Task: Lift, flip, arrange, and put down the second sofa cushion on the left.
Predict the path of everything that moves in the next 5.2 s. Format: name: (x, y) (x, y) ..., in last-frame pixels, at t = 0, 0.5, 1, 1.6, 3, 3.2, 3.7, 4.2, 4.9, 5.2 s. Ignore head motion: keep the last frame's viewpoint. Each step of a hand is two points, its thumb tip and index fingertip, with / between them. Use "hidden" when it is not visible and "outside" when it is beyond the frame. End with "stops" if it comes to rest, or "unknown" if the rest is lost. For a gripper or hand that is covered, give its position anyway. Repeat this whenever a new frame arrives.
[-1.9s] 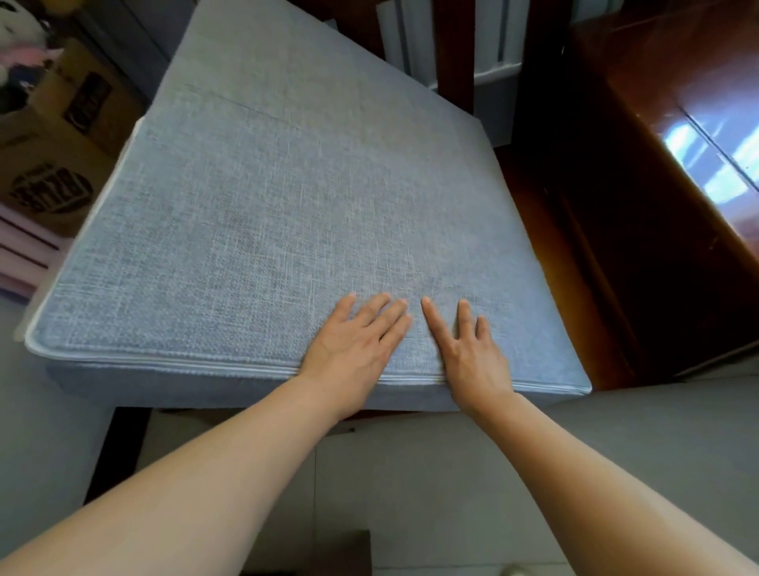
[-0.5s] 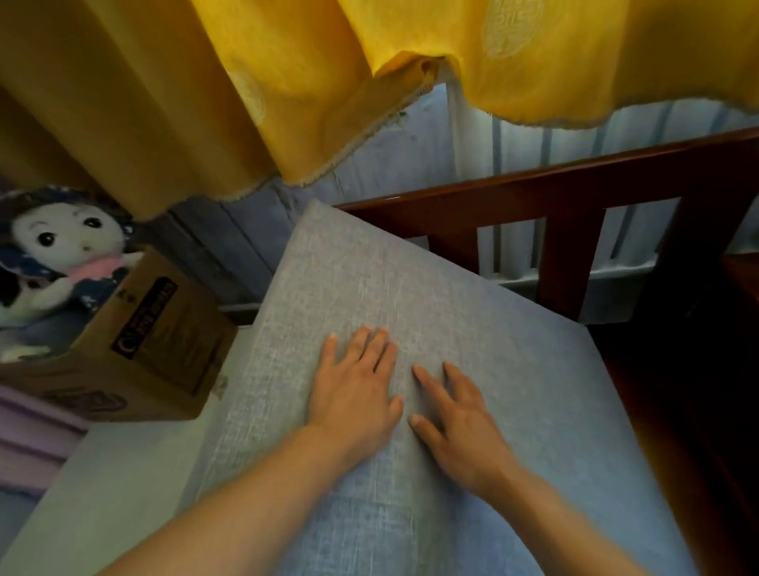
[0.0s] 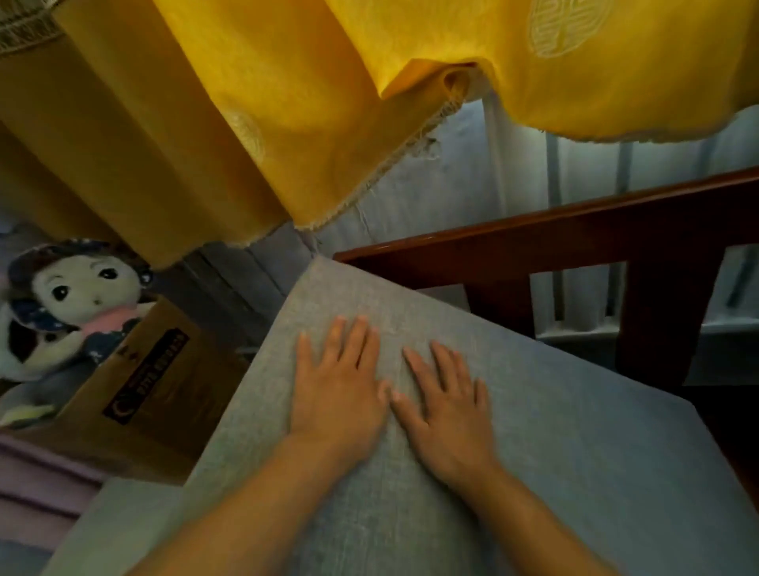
square grey sofa cushion: (439, 511) (498, 529) outside outside outside outside outside outside outside outside
left hand: (387, 360)/(373, 302) (620, 366)/(614, 300) outside/(751, 535) outside/(412, 478) unknown
right hand: (386, 390)/(398, 336) (694, 367)/(711, 335) outside (708, 573)/(715, 471) unknown

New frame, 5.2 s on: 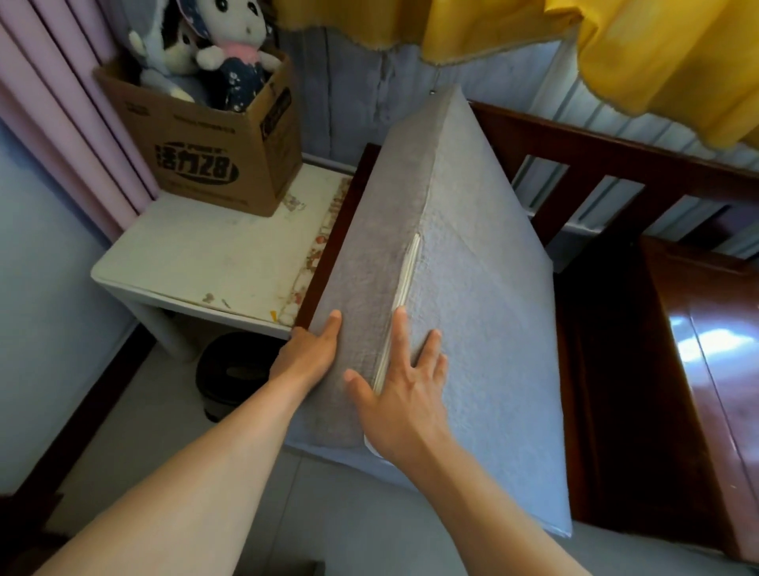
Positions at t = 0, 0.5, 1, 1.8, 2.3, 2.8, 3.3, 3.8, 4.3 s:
square grey sofa cushion: (445, 315) (522, 306) (651, 333) (695, 331) (708, 325) (705, 328) (687, 326) (680, 418) (659, 416)
left hand: (336, 308)/(308, 326) (484, 294)/(424, 314) outside/(678, 325) outside outside outside outside outside outside
right hand: (348, 365)/(403, 303) (569, 417)/(607, 321) outside outside outside outside outside outside outside

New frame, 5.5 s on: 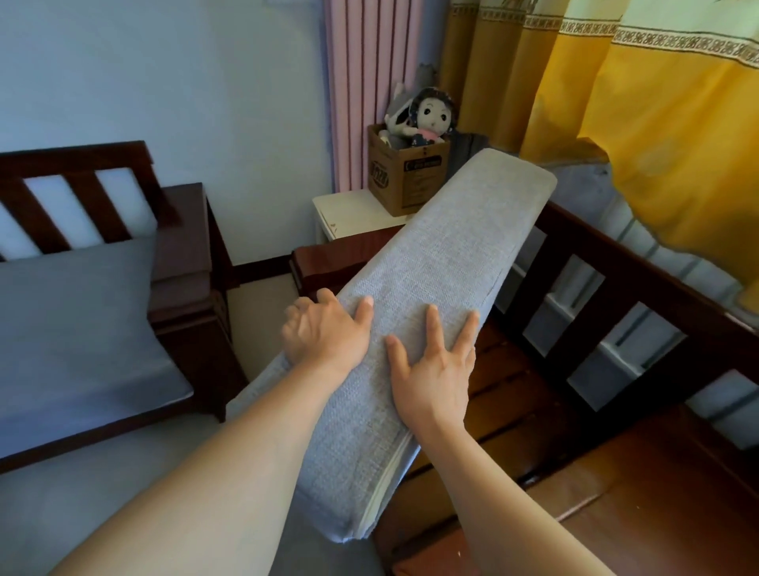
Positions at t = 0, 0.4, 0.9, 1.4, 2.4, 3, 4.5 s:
square grey sofa cushion: (403, 333) (465, 358) (457, 347) (448, 354) (382, 293) (403, 280) (442, 327)
left hand: (365, 295)/(321, 305) (435, 313)/(391, 318) (420, 307)/(377, 311) (418, 325)/(376, 323) (371, 265)/(364, 242) (423, 249)/(448, 229) (507, 381)/(505, 393)
right hand: (387, 331)/(433, 298) (469, 359)/(519, 333) (445, 364)/(502, 336) (426, 380)/(489, 357) (379, 277)/(436, 288) (418, 261)/(464, 273) (455, 363)/(465, 407)

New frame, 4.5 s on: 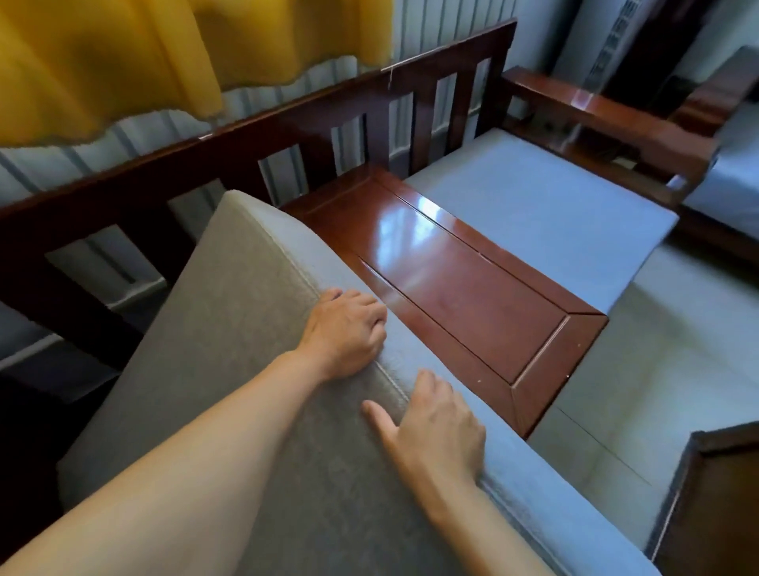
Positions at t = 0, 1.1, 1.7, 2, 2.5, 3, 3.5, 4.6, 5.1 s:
square grey sofa cushion: (285, 433) (362, 397) (339, 434) (329, 480) outside outside outside outside outside
left hand: (382, 320)/(374, 329) (410, 359)/(400, 357) (380, 412)/(386, 379) (368, 467)/(357, 428) outside/(356, 559) outside outside outside outside
right hand: (367, 393)/(416, 373) (401, 409)/(426, 391) (382, 433)/(400, 391) (381, 472)/(385, 432) outside/(388, 537) outside outside outside outside

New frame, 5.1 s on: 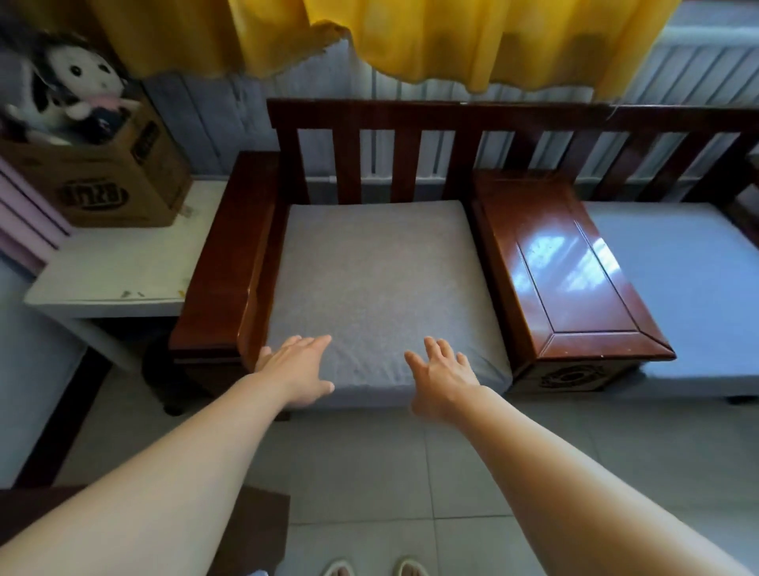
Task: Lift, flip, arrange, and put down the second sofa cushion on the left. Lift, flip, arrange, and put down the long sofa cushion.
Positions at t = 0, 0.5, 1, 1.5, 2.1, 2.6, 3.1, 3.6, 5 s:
left hand: (336, 379)/(329, 326) (295, 349)/(282, 286) (346, 298)/(331, 236) (326, 252)/(306, 184) (101, 258)/(51, 190) outside unknown
right hand: (412, 401)/(409, 352) (419, 375)/(418, 313) (448, 325)/(454, 259) (388, 287)/(405, 188) (203, 274)/(189, 154) outside unknown

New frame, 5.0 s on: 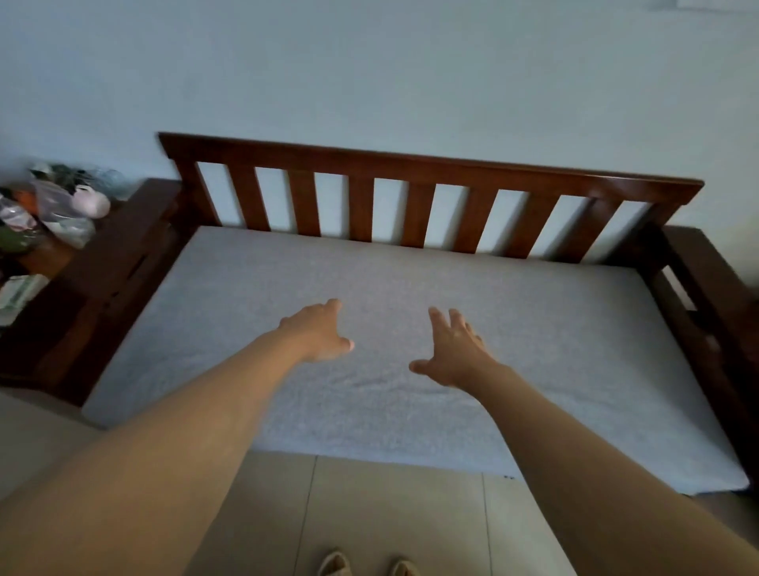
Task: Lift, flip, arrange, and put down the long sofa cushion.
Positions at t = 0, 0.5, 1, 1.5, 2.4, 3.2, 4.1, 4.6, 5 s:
long grey sofa cushion: (403, 350) (403, 350) (403, 350) (383, 347) (385, 345) (387, 346) (379, 379) (376, 397) (347, 403)
left hand: (352, 341)/(336, 297) (400, 397)/(389, 355) (369, 443)/(368, 398) (363, 453)/(374, 406) (364, 445)/(372, 444) (367, 441)/(374, 444) (362, 499)/(366, 503) (361, 536)/(366, 536) (341, 489)/(341, 451)
right hand: (408, 361)/(433, 303) (448, 416)/(470, 360) (406, 454)/(415, 400) (398, 449)/(399, 404) (405, 438)/(397, 439) (400, 447)/(392, 443) (398, 504)/(388, 499) (392, 549)/(385, 538) (351, 500)/(362, 456)

